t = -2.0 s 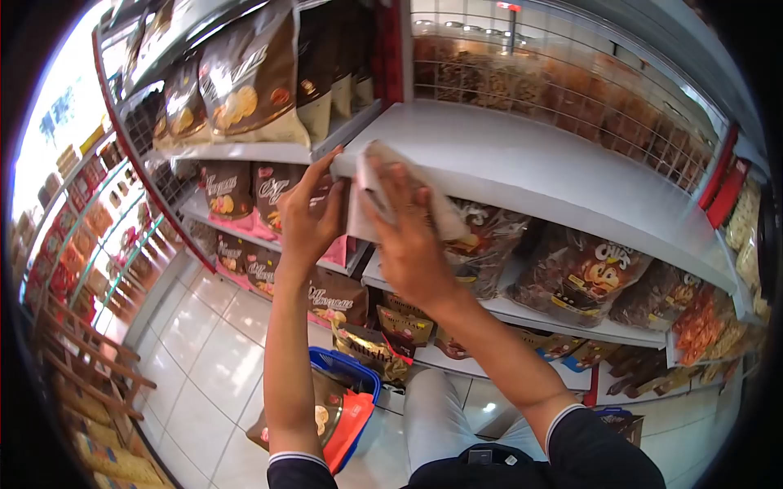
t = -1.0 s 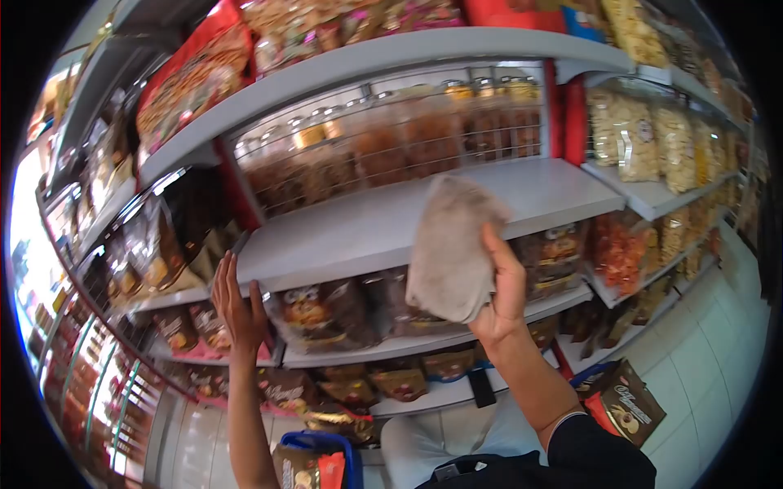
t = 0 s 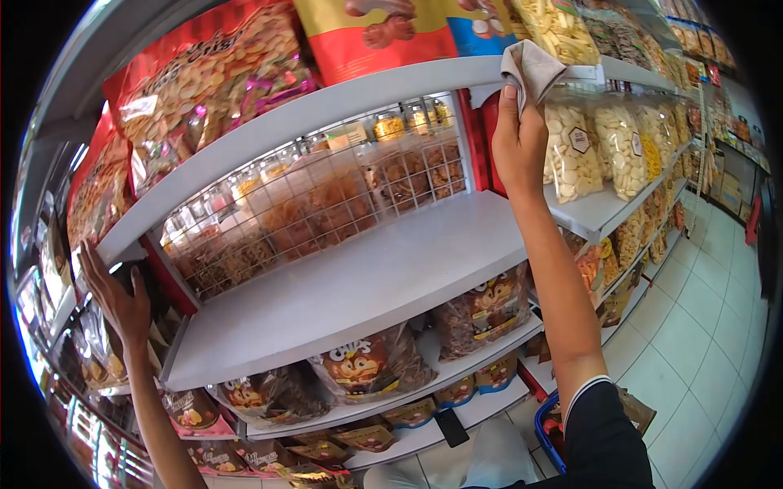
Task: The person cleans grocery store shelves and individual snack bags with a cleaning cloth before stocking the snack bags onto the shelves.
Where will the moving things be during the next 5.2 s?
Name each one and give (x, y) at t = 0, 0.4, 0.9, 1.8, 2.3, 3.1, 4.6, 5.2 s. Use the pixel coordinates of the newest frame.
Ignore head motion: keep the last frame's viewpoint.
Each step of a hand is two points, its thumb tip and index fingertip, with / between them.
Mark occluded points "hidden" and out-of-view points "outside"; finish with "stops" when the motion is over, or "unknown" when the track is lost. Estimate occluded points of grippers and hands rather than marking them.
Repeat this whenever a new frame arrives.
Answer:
pale gray cleaning cloth: (532, 70) (349, 118) (161, 226) (87, 301) (192, 293) (425, 112) (207, 322) (475, 98)
left hand: (124, 265)/(86, 239) (121, 302)/(87, 287) (181, 350)/(173, 331) (191, 349)/(191, 335) stops
right hand: (503, 89)/(509, 62) (330, 161)/(326, 105) (181, 258)/(136, 223) (96, 325)/(85, 311) (204, 315)/(198, 301) (394, 114)/(412, 98) (198, 291)/(197, 303) (511, 80)/(491, 60)

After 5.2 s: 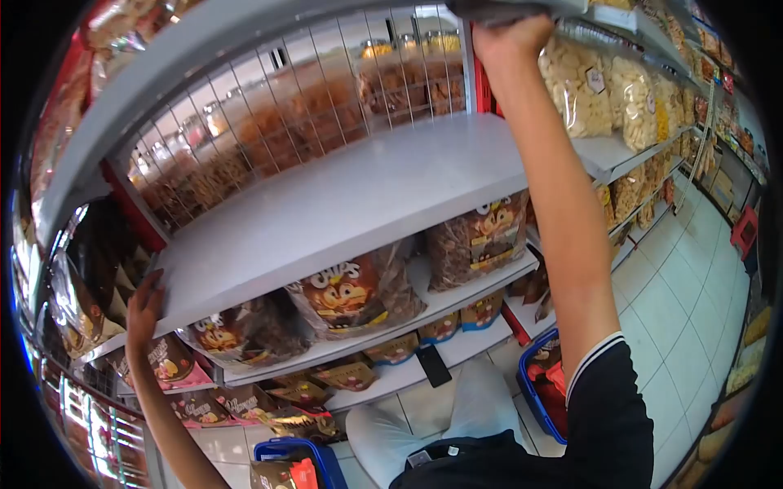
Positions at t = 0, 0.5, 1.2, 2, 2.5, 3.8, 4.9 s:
pale gray cleaning cloth: (495, 11) outside (239, 43) (238, 97) (239, 122) (118, 156) (329, 167)
left hand: (158, 292)/(158, 275) (153, 286)/(154, 273) (153, 288)/(154, 272) (154, 289)/(152, 276) (154, 288)/(152, 273) (153, 289)/(153, 277) (309, 427)/(309, 416)
right hand: (539, 1)/outside outside (226, 37)/(218, 22) (68, 202)/(66, 192) (245, 83)/(234, 85) (118, 130)/(110, 133) (309, 135)/(306, 139)

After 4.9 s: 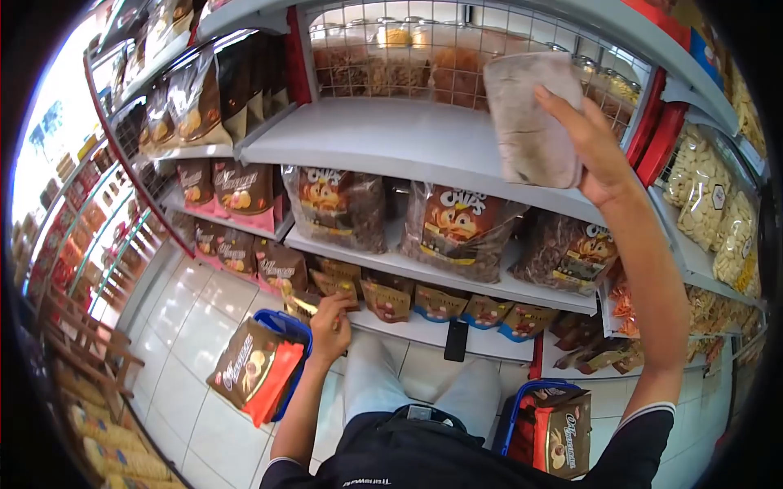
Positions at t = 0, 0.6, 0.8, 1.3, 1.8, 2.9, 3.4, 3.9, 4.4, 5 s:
pale gray cleaning cloth: (535, 120) (546, 114) (460, 80) (300, 32) (329, 56) (387, 25) (379, 81) (403, 65) (429, 50) (428, 95)
left hand: (343, 314)/(352, 303) (288, 112)/(300, 101) (299, 117)/(309, 105) (300, 121)/(305, 106) (299, 121)/(303, 108) (303, 125)/(307, 110) stops
right hand: (541, 91)/(525, 92) (561, 79)/(541, 89) (462, 55)/(456, 68) (313, 37)/(292, 34) (330, 73)/(324, 71) (388, 39)/(368, 37) (383, 96)/(370, 94) (419, 27)/(399, 26) (429, 72)/(416, 67) (438, 110)/(423, 109)

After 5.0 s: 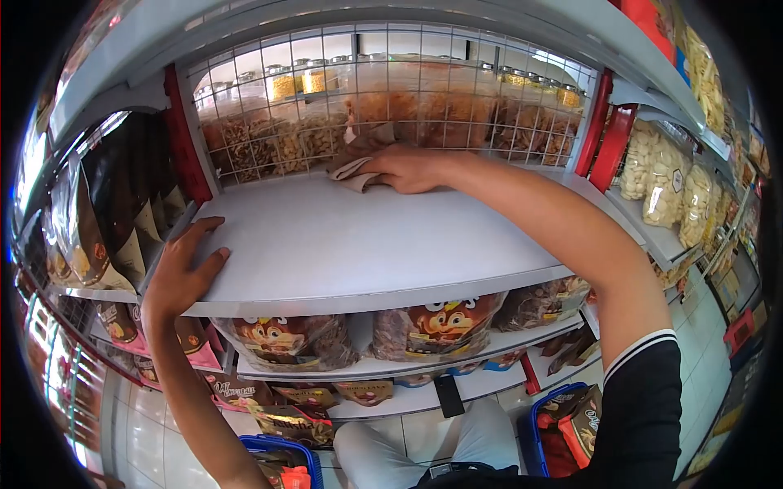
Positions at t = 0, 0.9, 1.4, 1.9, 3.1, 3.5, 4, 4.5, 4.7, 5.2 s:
pale gray cleaning cloth: (361, 163) (402, 100) (410, 148) (445, 113) (486, 162) (522, 60) (512, 125) (511, 153) (520, 166) (563, 94)
left hand: (219, 254)/(217, 221) (219, 253)/(218, 222) (221, 251)/(222, 223) (363, 229)/(366, 205) (352, 240)/(361, 216) stops
right hand: (379, 180)/(357, 182) (409, 130)/(391, 121) (432, 170)/(401, 176) (478, 120)/(451, 114) (505, 176)/(483, 175) (525, 85)/(510, 72) (518, 151)/(506, 153) (527, 176)/(518, 174) (535, 182)/(522, 180) (569, 95)/(560, 89)

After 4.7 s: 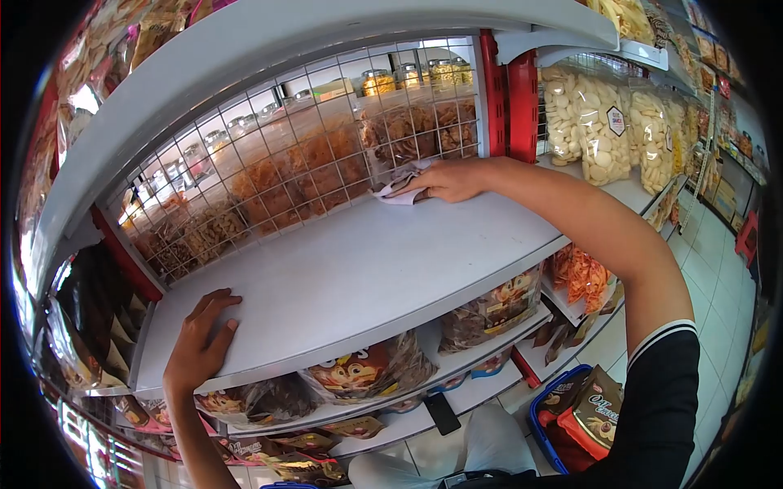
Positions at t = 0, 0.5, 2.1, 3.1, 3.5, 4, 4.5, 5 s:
pale gray cleaning cloth: (405, 183) (425, 84) hidden (480, 70) (482, 71) (491, 116) (494, 154) (487, 91)
right hand: (426, 195)/(413, 196) (432, 82)/(419, 80) (460, 71)/(443, 55) (487, 74)/(464, 58) (492, 89)/(483, 80) (503, 138)/(501, 132) (509, 164)/(498, 163) (508, 108)/(490, 102)

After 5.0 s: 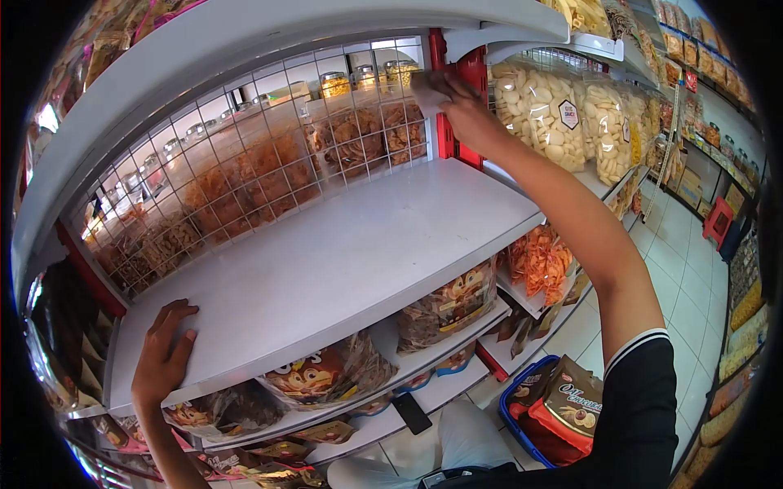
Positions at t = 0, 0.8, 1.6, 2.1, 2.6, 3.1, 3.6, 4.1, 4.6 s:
pale gray cleaning cloth: (434, 90) (467, 189) (417, 247) (411, 254) (378, 166) (354, 275) (418, 134) (442, 227) (364, 241)
right hand: (455, 106)/(437, 101) (495, 191)/(473, 190) (468, 240)/(420, 257) (462, 239)/(421, 260) (398, 168)/(370, 174) (391, 273)/(356, 287) (445, 130)/(422, 127) (477, 215)/(444, 233) (407, 247)/(362, 260)

